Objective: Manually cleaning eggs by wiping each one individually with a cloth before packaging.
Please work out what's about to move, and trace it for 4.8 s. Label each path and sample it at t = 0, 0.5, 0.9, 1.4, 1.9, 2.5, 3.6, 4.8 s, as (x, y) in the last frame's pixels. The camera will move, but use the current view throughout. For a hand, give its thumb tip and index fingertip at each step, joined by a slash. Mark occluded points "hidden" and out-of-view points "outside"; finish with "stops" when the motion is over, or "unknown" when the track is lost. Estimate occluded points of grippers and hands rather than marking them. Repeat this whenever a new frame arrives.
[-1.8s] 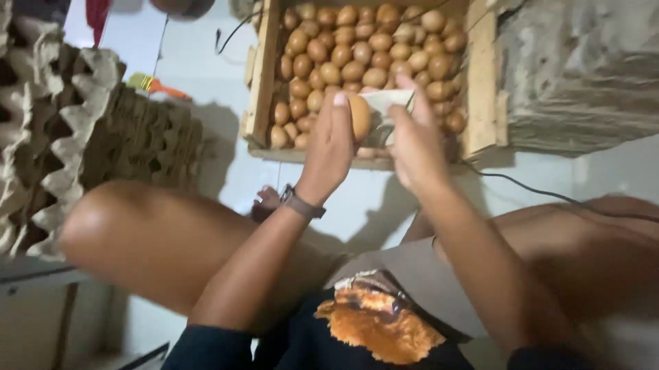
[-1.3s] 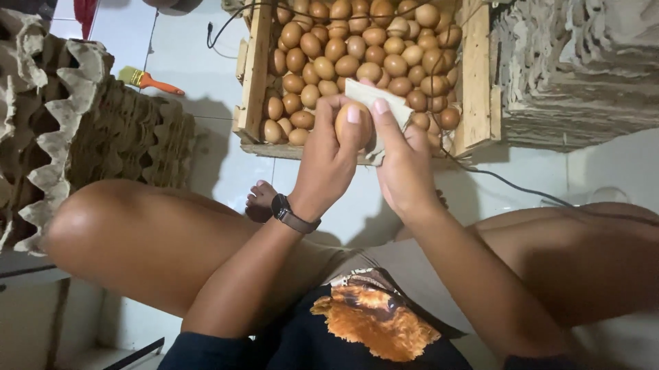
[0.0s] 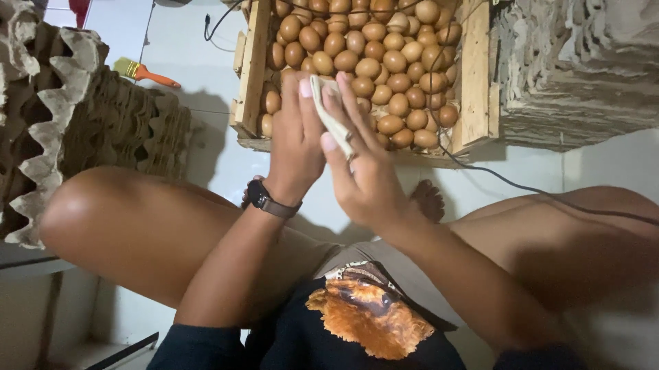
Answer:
folded white cloth: (331, 115) (333, 107) (327, 109) (339, 104) (349, 101) (339, 104) (329, 116) (310, 114)
left hand: (304, 85)/(321, 85) (304, 93)/(323, 94) (302, 86)/(325, 84) (320, 92)/(326, 95) (331, 108)/(338, 107) (311, 82)/(330, 100) (303, 80)/(323, 105) (293, 79)/(318, 99)
right hand: (327, 135)/(322, 88) (331, 129)/(333, 83) (330, 130)/(325, 83) (334, 123)/(327, 82) (347, 120)/(337, 82) (342, 125)/(330, 87) (330, 140)/(328, 88) (313, 134)/(306, 88)

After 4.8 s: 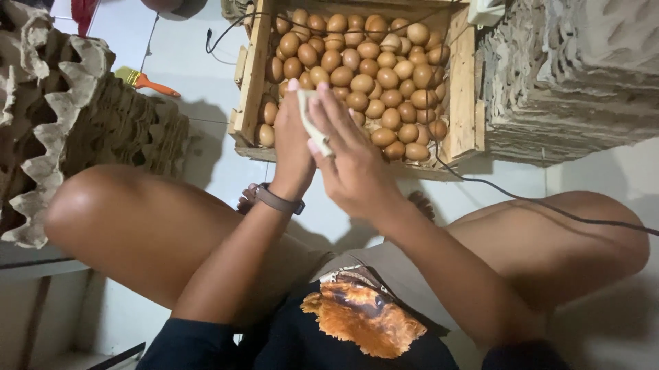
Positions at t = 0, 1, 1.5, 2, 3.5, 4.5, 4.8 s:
brown egg: hidden (333, 98) hidden hidden (354, 110) stops
folded white cloth: (311, 121) (346, 94) (329, 115) (331, 127) (371, 94) (341, 106) (359, 85)
left hand: (295, 89)/(318, 108) (346, 122)/(335, 77) (353, 124)/(346, 87) (359, 139)/(355, 102) (361, 134)/(359, 82) (363, 115)/(354, 91) (369, 127)/(349, 94)
right hand: (313, 139)/(308, 96) (343, 116)/(346, 66) (337, 132)/(331, 91) (343, 145)/(330, 98) (363, 115)/(362, 90) (345, 129)/(338, 81) (360, 112)/(357, 69)

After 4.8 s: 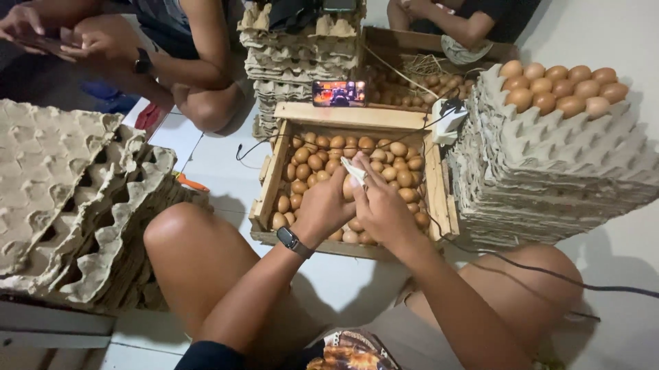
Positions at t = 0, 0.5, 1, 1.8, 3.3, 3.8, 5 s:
brown egg: (349, 188) (342, 192) (338, 197) (337, 208) (334, 205) hidden (343, 201)
folded white cloth: (354, 172) (348, 176) (343, 185) (343, 193) (345, 194) (330, 206) (346, 183)
left hand: (363, 202)/(347, 179) (358, 204)/(343, 179) (353, 210)/(340, 191) (351, 217)/(342, 199) (348, 216)/(338, 192) (354, 218)/(341, 208) (358, 208)/(342, 195)
right hand: (355, 190)/(353, 162) (352, 189)/(349, 176) (348, 204)/(341, 174) (349, 212)/(351, 182) (350, 216)/(353, 180) (335, 221)/(330, 190) (351, 199)/(350, 169)

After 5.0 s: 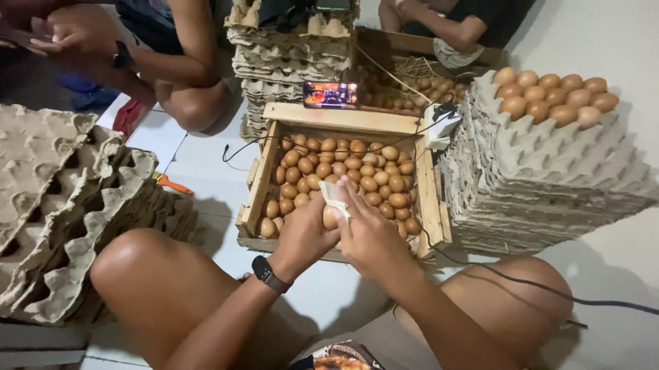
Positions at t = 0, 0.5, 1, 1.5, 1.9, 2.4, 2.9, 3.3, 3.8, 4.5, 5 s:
brown egg: (331, 217) (328, 216) (326, 216) (324, 216) (322, 205) (320, 192) (321, 199) (322, 205) (324, 212) (332, 234) (349, 248)
folded white cloth: (334, 199) (324, 216) (327, 209) (325, 206) (323, 209) (316, 218) (317, 212) (320, 210) (329, 201) (341, 219) (358, 233)
left hand: (346, 225)/(330, 210) (337, 220)/(333, 201) (343, 230)/(331, 209) (351, 230)/(337, 203) (347, 222)/(339, 195) (344, 217)/(335, 179) (343, 222)/(338, 193) (347, 223)/(337, 190) (348, 225)/(330, 193) (346, 247)/(331, 221) (357, 270)/(349, 237)
right hand: (339, 217)/(338, 184) (339, 246)/(334, 203) (331, 224)/(331, 195) (329, 222)/(327, 194) (332, 228)/(327, 197) (322, 236)/(313, 206) (330, 231)/(322, 199) (332, 230)/(324, 199) (336, 220)/(334, 186) (335, 233)/(339, 202) (349, 248)/(353, 216)

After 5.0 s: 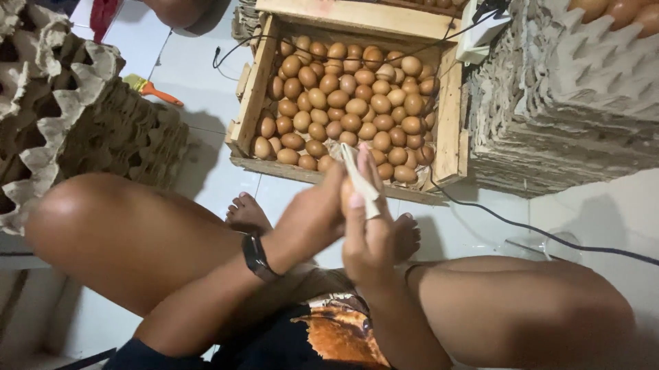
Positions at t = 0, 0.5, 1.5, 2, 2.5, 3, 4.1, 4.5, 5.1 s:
brown egg: (348, 193) (324, 184) (334, 174) (345, 139) (334, 144) hidden hidden hidden (319, 184)
folded white cloth: (359, 180) (332, 178) (343, 176) (339, 178) (331, 190) (323, 187) (321, 180) (312, 182) (322, 173)
left hand: (355, 219)/(349, 181) (340, 200)/(329, 157) (362, 188)/(326, 147) (352, 182)/(338, 132) (337, 170)/(325, 129) (340, 176)/(331, 141) (348, 179)/(341, 145) (342, 175)/(335, 151) (337, 174)/(332, 158)
right hand: (346, 198)/(355, 158) (327, 192)/(338, 146) (337, 206)/(353, 149) (333, 199)/(349, 148) (326, 208)/(335, 160) (321, 208)/(325, 164) (323, 203)/(323, 159) (313, 204)/(311, 158) (322, 194)/(327, 152)

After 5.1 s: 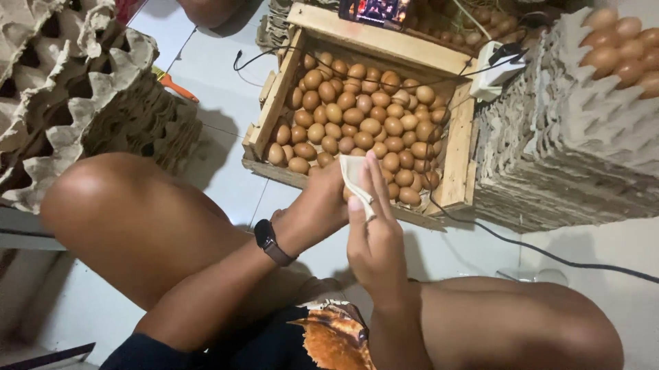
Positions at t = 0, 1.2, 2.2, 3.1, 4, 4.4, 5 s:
left hand: (366, 186)/(364, 170) (346, 202)/(329, 191) (364, 187)/(364, 149) (364, 194)/(363, 152) (356, 214)/(369, 171) (348, 206)/(357, 176) (351, 199)/(355, 181)

